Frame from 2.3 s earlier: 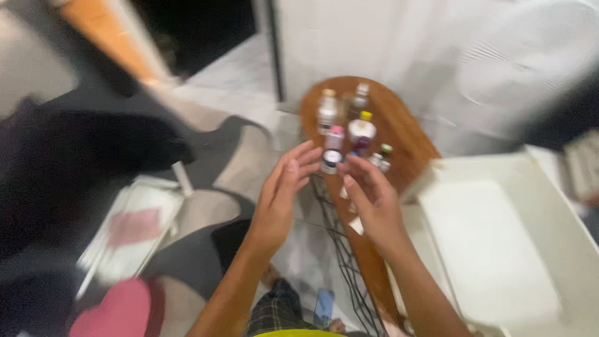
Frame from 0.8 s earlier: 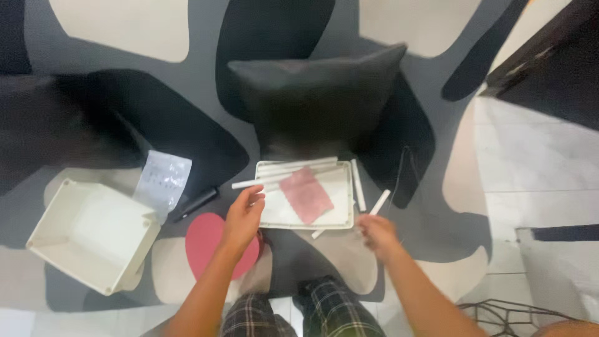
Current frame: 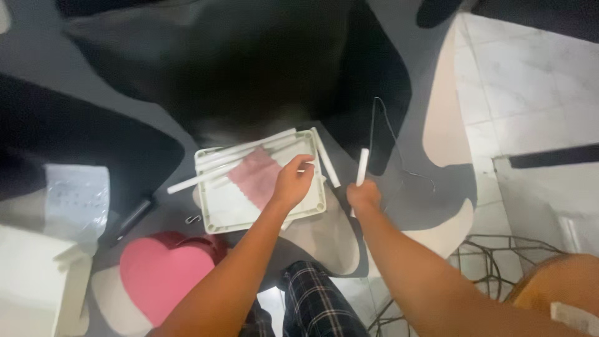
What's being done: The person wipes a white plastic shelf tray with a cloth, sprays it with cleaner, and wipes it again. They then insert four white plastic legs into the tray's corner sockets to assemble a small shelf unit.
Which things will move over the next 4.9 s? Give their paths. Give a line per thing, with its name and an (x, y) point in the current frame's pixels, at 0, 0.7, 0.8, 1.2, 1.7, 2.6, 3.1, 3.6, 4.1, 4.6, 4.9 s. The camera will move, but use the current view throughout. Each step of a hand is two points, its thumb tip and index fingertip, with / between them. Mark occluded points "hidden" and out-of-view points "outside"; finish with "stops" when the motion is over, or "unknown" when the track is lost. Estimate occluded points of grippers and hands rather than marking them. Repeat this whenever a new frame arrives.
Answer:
shallow white plastic tray: (260, 183) (260, 183) (260, 183) (260, 183) (260, 183) (260, 183) (260, 183) (260, 183) (260, 183) (260, 183) (257, 205)
pink cloth: (256, 177) (256, 177) (256, 177) (283, 182) (305, 199) stops
bunch of short white tubes: (361, 176) (334, 159) (341, 163) (341, 194) (325, 208) (326, 218) (324, 210) (308, 280) (192, 303) outside outside
short white tube: hidden hidden hidden hidden hidden hidden hidden hidden hidden (152, 316) (145, 327)
left hand: (311, 169)/(312, 158) (282, 195)/(283, 188) (282, 194)/(281, 186) (262, 185)/(260, 166) (263, 182)/(259, 162) (242, 210)/(238, 194) (283, 220)/(282, 206) (321, 253)/(321, 258) (229, 266)/(232, 248) (120, 304)/(138, 290) (110, 317)/(132, 300)
right hand: (351, 186)/(358, 187) (327, 174)/(336, 177) (330, 178)/(337, 182) (328, 204)/(329, 211) (315, 204)/(312, 208) (311, 222)/(316, 225) (312, 222)/(320, 228) (291, 290)/(291, 288) (221, 293)/(223, 288) (221, 257)/(224, 263) (265, 220)/(266, 219)

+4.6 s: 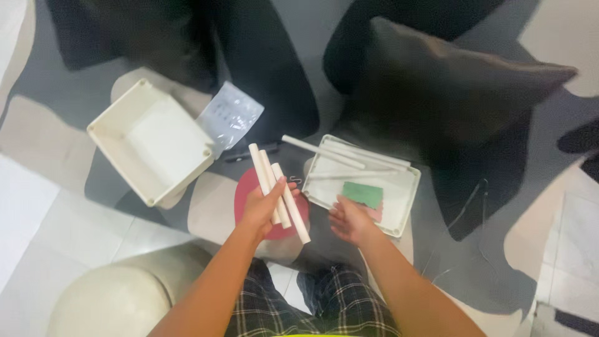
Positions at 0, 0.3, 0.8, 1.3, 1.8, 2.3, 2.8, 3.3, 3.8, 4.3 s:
shallow white plastic tray: (362, 185) (371, 179) (383, 191) (465, 234) (435, 202) (414, 212) stops
pink cloth: (371, 212) (371, 212) (410, 214) (490, 258) hidden hidden hidden hidden hidden hidden
green cloth: (362, 195) (362, 195) (400, 197) (471, 236) (425, 223) (375, 208) (375, 208) (388, 212) (387, 211) (355, 223)
bunch of short white tubes: (270, 187) (259, 190) (254, 196) (276, 202) (279, 205) (279, 204) (284, 206) stops
short white tube: (291, 203) (283, 208) (276, 214) (293, 223) (297, 228) (296, 227) (300, 231) (300, 226) (300, 229) (298, 230)
left hand: (282, 180)/(288, 181) (271, 185)/(279, 185) (268, 190)/(275, 189) (290, 199)/(292, 198) (294, 203)/(296, 204) (293, 203)/(295, 202) (296, 205)/(300, 205) stops
right hand: (339, 197)/(331, 205) (370, 194)/(365, 195) (401, 220)/(393, 217) (471, 268)/(467, 269) (425, 209)/(440, 208) (378, 217)/(382, 208) (363, 235)/(380, 221) (370, 234)/(373, 231) (370, 230)/(368, 228) (342, 242)/(339, 241)

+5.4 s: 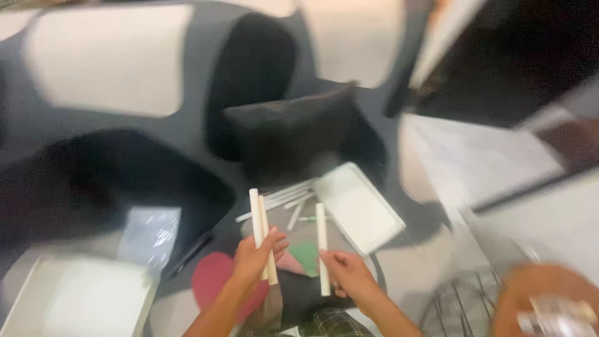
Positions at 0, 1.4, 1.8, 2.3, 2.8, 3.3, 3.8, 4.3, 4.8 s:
bunch of short white tubes: (262, 236) outside (246, 293) (156, 240) (197, 227) (203, 211) stops
short white tube: (323, 249) outside outside (227, 264) (259, 239) (264, 245) stops
bunch of long white tubes: (281, 198) (281, 198) (281, 198) (281, 198) (281, 198) (270, 192) (268, 202) (268, 198) (257, 222)
left hand: (273, 229)/(277, 231) outside (263, 301)/(269, 293) (180, 239)/(183, 234) (211, 228)/(202, 231) (252, 205)/(250, 197) (262, 212)/(254, 214) (255, 234)/(250, 233) (260, 224)/(265, 231)
right hand: (320, 252)/(314, 267) outside outside (236, 268)/(237, 273) (270, 254)/(276, 249) (269, 217)/(268, 216) (266, 202)/(264, 211) (271, 199)/(264, 204) (264, 205)/(259, 216)

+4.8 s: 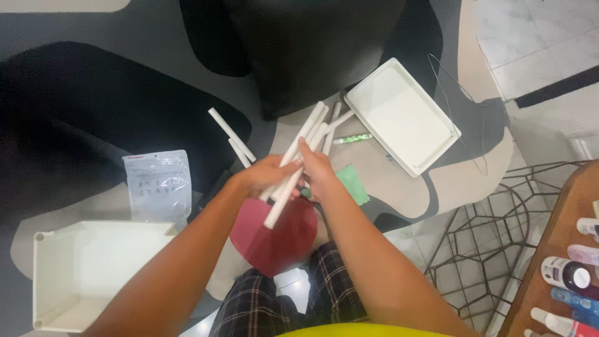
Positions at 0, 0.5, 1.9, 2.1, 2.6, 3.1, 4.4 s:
bunch of long white tubes: (297, 161) (240, 196) (267, 202) (261, 214) (380, 305) outside hidden
long white tube: hidden (341, 136) (311, 202) (323, 220) outside outside outside
left hand: (300, 163)/(304, 171) (244, 196)/(254, 204) (278, 203)/(286, 205) (272, 217)/(286, 216) (370, 296)/(374, 289) outside outside
right hand: (303, 139)/(295, 152) (332, 164)/(329, 169) (293, 237)/(287, 230) (291, 251)/(289, 260) outside outside outside

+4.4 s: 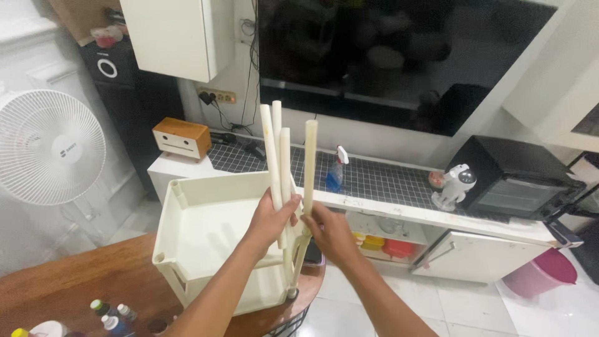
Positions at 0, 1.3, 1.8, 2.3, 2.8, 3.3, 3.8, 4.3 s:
bunch of long white tubes: (279, 173) (304, 166) (311, 118) (315, 117) (312, 120) (315, 119) (323, 104) (326, 101)
long white tube: (309, 178) (320, 191) (320, 186) stops
left hand: (300, 197)/(295, 195) (320, 202)/(314, 193) (328, 172)/(314, 153) (328, 168)/(319, 158) (326, 170)/(322, 163) (327, 169)/(326, 166) (329, 153)/(323, 143) (333, 156)/(332, 147)
right hand: (305, 217)/(304, 209) (309, 226)/(308, 218) (304, 218)/(306, 212) (304, 195)/(301, 212) (298, 209)/(302, 213) (309, 190)/(301, 207) (299, 190)/(299, 202) (307, 187)/(298, 199)

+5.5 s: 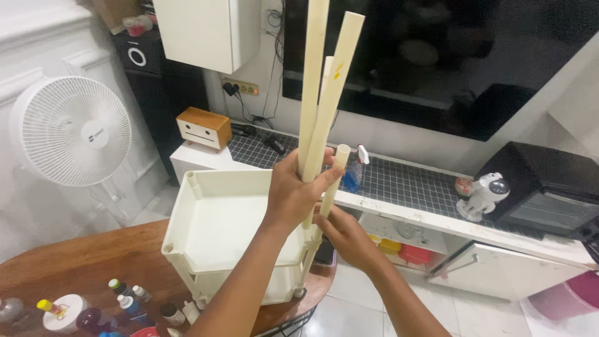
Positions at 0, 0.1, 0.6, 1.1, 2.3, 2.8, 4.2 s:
bunch of long white tubes: (323, 112) (331, 110) (338, 117) (330, 126) (286, 200) (399, 163) (292, 153)
long white tube: (331, 187) (332, 185) (335, 189) (339, 195) (337, 191) hidden (386, 150)
left hand: (342, 169)/(332, 153) (344, 168)/(333, 155) (343, 172)/(338, 164) (354, 180)/(344, 168) (336, 209)/(324, 209) (450, 192)/(427, 193) (322, 162)/(313, 166)
right hand: (317, 219)/(311, 208) (318, 218)/(314, 213) (316, 220)/(317, 213) (331, 229)/(326, 217) (347, 228)/(337, 214) (429, 167)/(398, 179) (338, 104)/(329, 108)

